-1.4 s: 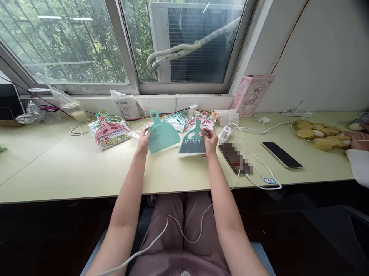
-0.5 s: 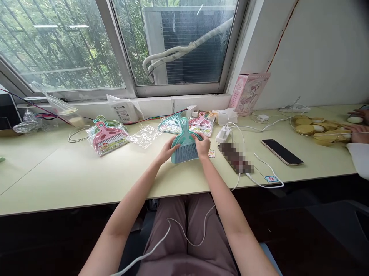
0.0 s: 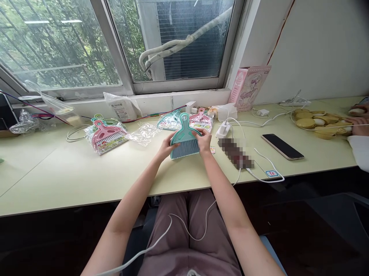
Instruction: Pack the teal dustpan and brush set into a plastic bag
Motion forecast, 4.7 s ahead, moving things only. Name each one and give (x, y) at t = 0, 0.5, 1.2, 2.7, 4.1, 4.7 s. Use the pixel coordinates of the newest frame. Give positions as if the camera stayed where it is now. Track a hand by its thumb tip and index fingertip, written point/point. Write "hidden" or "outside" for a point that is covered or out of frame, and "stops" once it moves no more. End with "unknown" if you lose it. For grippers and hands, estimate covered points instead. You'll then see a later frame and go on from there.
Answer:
teal dustpan: (184, 142) (181, 139) (155, 130) (179, 133) (179, 133) (181, 131)
teal hand brush: (185, 140) (182, 136) (154, 129) (177, 131) (177, 131) (180, 130)
colorful printed label card: (212, 150) (212, 150) (183, 152) (187, 140) (183, 143) (180, 144)
left hand: (181, 144)/(180, 131) (177, 142)/(175, 130) (151, 130)/(152, 128) (181, 145)/(173, 130) (179, 146)/(174, 131) (164, 134)/(160, 127)
right hand: (192, 131)/(193, 130) (197, 129)/(194, 127) (187, 151)/(188, 149) (193, 132)/(194, 135) (186, 136)/(187, 137) (187, 135)/(189, 135)

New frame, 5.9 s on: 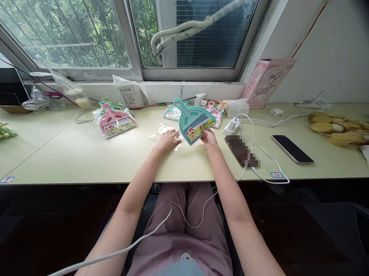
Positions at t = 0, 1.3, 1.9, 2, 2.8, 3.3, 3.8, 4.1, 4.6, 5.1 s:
teal dustpan: (194, 122) (184, 134) (184, 133) (189, 130) (185, 127) (178, 132) (176, 130) (183, 123) (194, 118) (192, 118)
teal hand brush: (193, 120) (183, 132) (183, 131) (188, 127) (183, 125) (176, 131) (174, 128) (181, 121) (193, 116) (191, 116)
colorful printed label card: (199, 130) (193, 138) (191, 138) (194, 135) (192, 134) (188, 137) (186, 135) (190, 131) (197, 128) (195, 128)
clear plastic bag: (163, 134) (160, 122) (170, 116) (172, 117) (165, 103) (161, 123) (167, 118) (172, 110) (191, 106) (191, 107)
left hand: (179, 136)/(177, 128) (158, 126)/(157, 122) (172, 126)/(173, 120) (176, 127)/(178, 125) (150, 115)/(163, 112) (158, 116)/(172, 115) (168, 120)/(181, 123) (168, 119)/(186, 122) (190, 132)/(184, 123) (188, 133)/(181, 125)
right hand: (200, 126)/(202, 127) (193, 133)/(195, 132) (191, 133)/(193, 132) (194, 131)/(196, 131) (193, 130)/(194, 129) (186, 133)/(187, 133) (185, 131)/(186, 131) (190, 127)/(191, 128) (199, 125)/(200, 125) (199, 125)/(201, 122)

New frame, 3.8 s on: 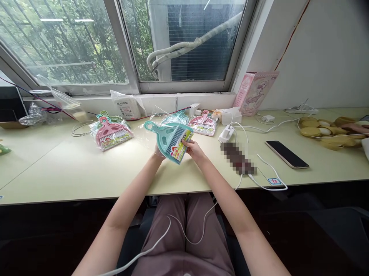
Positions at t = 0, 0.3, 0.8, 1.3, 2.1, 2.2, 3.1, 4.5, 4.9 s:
teal dustpan: (171, 140) (177, 133) (188, 128) (186, 128) (193, 131) (192, 133) (179, 138) (197, 123) (199, 124)
teal hand brush: (170, 139) (176, 131) (187, 126) (185, 126) (192, 128) (191, 130) (180, 138) (197, 121) (198, 122)
colorful printed label card: (182, 145) (185, 141) (192, 137) (190, 137) (196, 139) (196, 140) (186, 143) (201, 133) (202, 134)
clear plastic bag: (161, 129) (166, 122) (185, 117) (184, 117) (191, 121) (191, 121) (168, 127) (196, 114) (197, 112)
left hand: (163, 131)/(176, 133) (162, 131)/(180, 132) (185, 142)/(179, 133) (184, 142)/(177, 135) (184, 140)/(181, 133) (180, 138)/(169, 128) (184, 127)/(184, 129) (189, 134)/(179, 125) (186, 133)/(183, 135)
right hand: (180, 141)/(181, 140) (185, 137)/(186, 137) (193, 134)/(195, 134) (194, 134)/(195, 131) (199, 137)/(202, 136) (198, 137)/(201, 136) (185, 137)/(187, 136) (205, 132)/(206, 130) (206, 132)/(208, 129)

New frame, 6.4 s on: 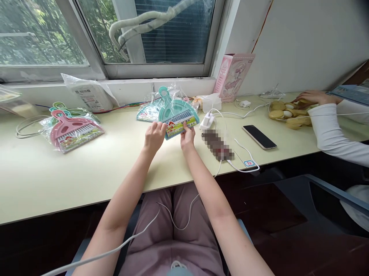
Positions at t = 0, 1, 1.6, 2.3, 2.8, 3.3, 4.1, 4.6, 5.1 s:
teal dustpan: (176, 114) (176, 114) (146, 135) (143, 138) (139, 146) (155, 127) (177, 119) (172, 117) (176, 117)
teal hand brush: (175, 112) (175, 111) (145, 134) (141, 138) (137, 146) (153, 125) (175, 116) (171, 115) (175, 114)
colorful printed label card: (180, 124) (182, 125) (162, 139) (161, 140) (158, 145) (165, 134) (180, 130) (176, 128) (181, 127)
clear plastic bag: (171, 103) (171, 102) (140, 133) (138, 131) (135, 142) (154, 126) (177, 120) (172, 118) (176, 117)
left hand: (163, 128)/(166, 130) (170, 131)/(171, 127) (136, 117)/(154, 114) (152, 121)/(170, 122) unknown
right hand: (185, 120)/(187, 117) (184, 122)/(185, 118) (160, 130)/(161, 129) (158, 133)/(159, 130) (154, 139)/(154, 135) (166, 127)/(169, 126) (190, 124)/(187, 123) (182, 124)/(183, 122) (184, 122)/(188, 119)

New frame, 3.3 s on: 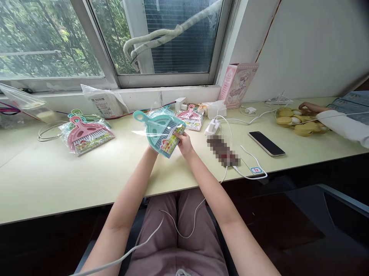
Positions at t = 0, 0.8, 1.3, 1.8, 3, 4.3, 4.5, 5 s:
teal dustpan: (163, 133) (183, 125) (179, 123) (183, 123) (160, 132) (181, 125) (184, 124) (185, 123)
teal hand brush: (161, 130) (182, 122) (178, 121) (182, 120) (158, 131) (180, 123) (183, 122) (184, 121)
colorful printed label card: (172, 140) (186, 136) (183, 134) (187, 132) (170, 139) (185, 134) (187, 133) (189, 132)
clear plastic bag: (161, 132) (183, 126) (179, 124) (183, 124) (161, 134) (181, 126) (184, 126) (185, 125)
right hand: (173, 132)/(176, 131) (196, 130)/(193, 129) (188, 130)/(190, 128) (190, 128)/(194, 125) (171, 134)/(173, 132) (188, 130)/(190, 128) (191, 131)/(193, 129) (191, 132)/(194, 128)

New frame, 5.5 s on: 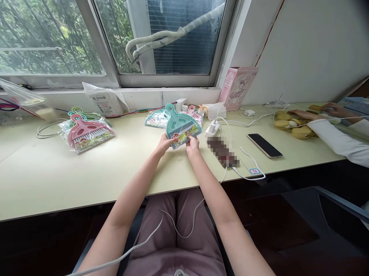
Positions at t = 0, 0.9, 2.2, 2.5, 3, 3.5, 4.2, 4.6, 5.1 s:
teal dustpan: (181, 127) (171, 122) (170, 126) (170, 126) (168, 127) (166, 127) stops
teal hand brush: (180, 125) (169, 120) (169, 123) (168, 124) (168, 125) (166, 124) (163, 124) stops
colorful printed label card: (185, 136) (175, 131) (174, 134) (173, 134) (171, 136) (169, 137) (167, 136) (168, 133) (169, 133)
clear plastic bag: (181, 129) (171, 124) (170, 128) (170, 128) (168, 130) (166, 129) stops
left hand: (181, 138)/(177, 136) (170, 133)/(167, 129) (168, 134)/(166, 132) (167, 135)/(166, 132) (167, 136)/(165, 134) (166, 136)/(164, 134) (164, 135)/(163, 132) stops
right hand: (187, 132)/(190, 129) (192, 129)/(194, 134) (192, 130)/(187, 128) (190, 131)/(185, 127) (180, 135)/(177, 131) (179, 135)/(175, 134) (177, 137)/(172, 133) stops

